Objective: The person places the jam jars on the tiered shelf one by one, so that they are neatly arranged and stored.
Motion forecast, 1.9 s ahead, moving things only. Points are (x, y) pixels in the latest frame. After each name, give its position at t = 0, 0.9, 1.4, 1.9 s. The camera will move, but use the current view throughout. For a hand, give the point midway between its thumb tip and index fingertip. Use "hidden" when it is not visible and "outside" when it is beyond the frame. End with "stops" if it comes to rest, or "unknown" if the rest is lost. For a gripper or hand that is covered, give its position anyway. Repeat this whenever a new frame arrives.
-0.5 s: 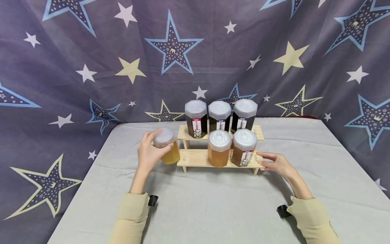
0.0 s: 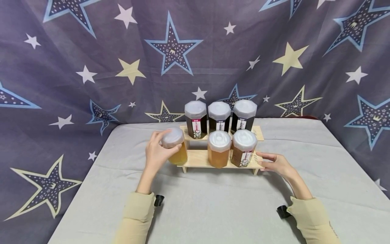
yellow jam jar with pale lid: (175, 146) (189, 146) (193, 147) (195, 148)
left hand: (172, 138) (187, 138) (191, 140) (193, 141)

